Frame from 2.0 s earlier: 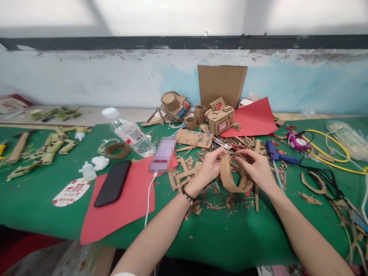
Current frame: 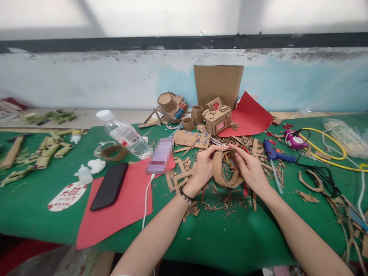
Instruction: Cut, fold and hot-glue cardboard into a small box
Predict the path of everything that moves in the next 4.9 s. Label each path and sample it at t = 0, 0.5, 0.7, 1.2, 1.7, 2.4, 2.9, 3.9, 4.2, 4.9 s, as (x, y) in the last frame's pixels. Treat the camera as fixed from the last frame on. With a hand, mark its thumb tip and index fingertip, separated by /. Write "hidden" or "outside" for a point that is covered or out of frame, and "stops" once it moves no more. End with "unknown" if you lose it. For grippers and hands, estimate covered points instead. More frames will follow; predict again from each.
left hand: (226, 156)/(228, 150) (228, 156)/(229, 151) (227, 156)/(229, 151) (226, 157)/(230, 152) (228, 158)/(231, 154) (225, 160)/(233, 152) (226, 149)/(228, 151) (224, 145)/(226, 163) (224, 145)/(224, 159) (218, 141)/(223, 155)
right hand: (235, 154)/(229, 145) (235, 154)/(230, 143) (234, 155)/(229, 144) (234, 156)/(228, 148) (234, 156)/(233, 153) (234, 157)/(232, 154) (239, 155)/(236, 152) (235, 160)/(229, 155) (232, 159)/(228, 152) (238, 162)/(225, 148)

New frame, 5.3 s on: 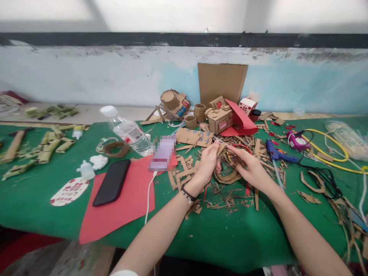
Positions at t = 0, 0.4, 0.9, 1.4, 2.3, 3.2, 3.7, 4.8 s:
rolled cardboard ring: (228, 164) (229, 162) (230, 162) (239, 157) (236, 157) (229, 157) (230, 158) (232, 161)
left hand: (220, 140)/(223, 153) (213, 137)/(218, 149) (212, 140)/(219, 147) (232, 149)/(235, 137) (230, 147)/(232, 139) (222, 141)/(223, 134) (227, 144)/(229, 140) (229, 148)/(233, 145)
right hand: (238, 163)/(227, 147) (239, 163)/(227, 148) (241, 157)/(232, 145) (247, 151)/(244, 137) (240, 153)/(239, 141) (239, 162)/(232, 142) (240, 161)/(233, 143) (243, 159)/(235, 143)

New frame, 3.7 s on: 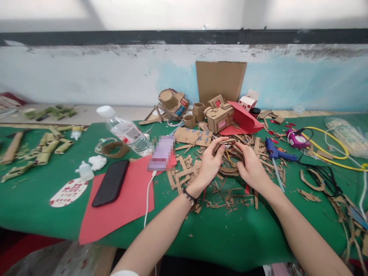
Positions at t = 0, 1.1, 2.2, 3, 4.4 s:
left hand: (226, 143)/(228, 139) (228, 147)/(231, 144) (232, 149)/(232, 144) (234, 151)/(229, 143) (233, 153)/(226, 145)
right hand: (239, 160)/(232, 142) (242, 158)/(234, 142) (238, 159)/(230, 145) (232, 161)/(227, 143) (271, 147)/(269, 140)

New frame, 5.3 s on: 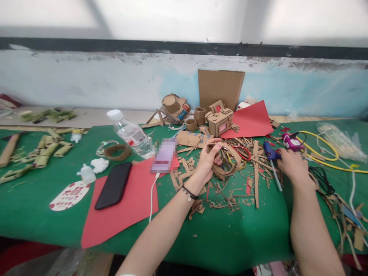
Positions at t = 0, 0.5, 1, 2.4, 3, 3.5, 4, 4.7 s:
rolled cardboard ring: (226, 159) (225, 159) (224, 159) (231, 157) (233, 162) (230, 160) (219, 150) (221, 153)
blue hot glue gun: (271, 153) (269, 144) (258, 138) (249, 146) (250, 146) (247, 143) (245, 148) (240, 148)
left hand: (222, 143)/(220, 141) (229, 149)/(223, 141) (221, 141)/(218, 142) (220, 142)/(227, 142) (226, 149)/(228, 142) (228, 149)/(227, 143) (227, 147)/(216, 138) (232, 153)/(221, 138)
right hand: (280, 157)/(278, 151) (274, 151)/(272, 141) (251, 147)/(251, 142) (244, 152)/(240, 153) (244, 151)/(242, 160) (245, 150)/(240, 149) (247, 158)/(245, 163) (246, 155)/(244, 163)

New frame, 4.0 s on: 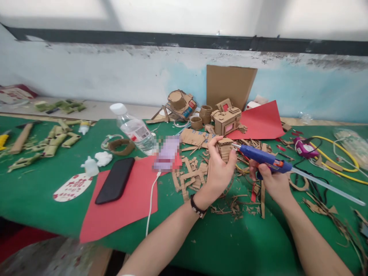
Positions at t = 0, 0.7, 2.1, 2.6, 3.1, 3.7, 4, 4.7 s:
left hand: (235, 149)/(223, 139) (240, 156)/(228, 140) (239, 153)/(226, 138) (235, 150)/(224, 137) stops
right hand: (257, 164)/(253, 168) (256, 161)/(252, 169) (257, 160)/(259, 175) (258, 160)/(261, 173) (260, 158)/(253, 163) (257, 159)/(255, 168) (256, 159)/(260, 171) (256, 159)/(262, 173)

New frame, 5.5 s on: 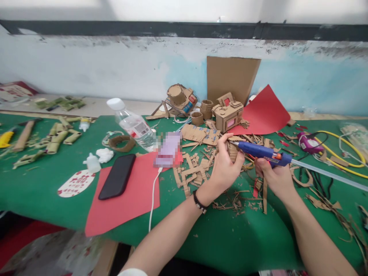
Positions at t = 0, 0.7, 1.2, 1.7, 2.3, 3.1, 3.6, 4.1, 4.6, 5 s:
rolled cardboard ring: (232, 152) (229, 146) (223, 146) (234, 156) (240, 167) (240, 165) (239, 166) (241, 172) (241, 170) (240, 166)
blue hot glue gun: (265, 153) (271, 153) (287, 145) (288, 151) (290, 159) stops
left hand: (244, 151)/(233, 135) (237, 146)/(227, 131) (230, 141)/(226, 130) (227, 140)/(232, 135) (237, 147)/(245, 141) (236, 143)/(235, 149) (237, 142)/(240, 148) (241, 149)/(244, 156) (241, 152)/(244, 154) (234, 142)/(244, 146)
right hand: (255, 158)/(260, 171) (263, 157)/(264, 166) (286, 154)/(286, 144) unknown

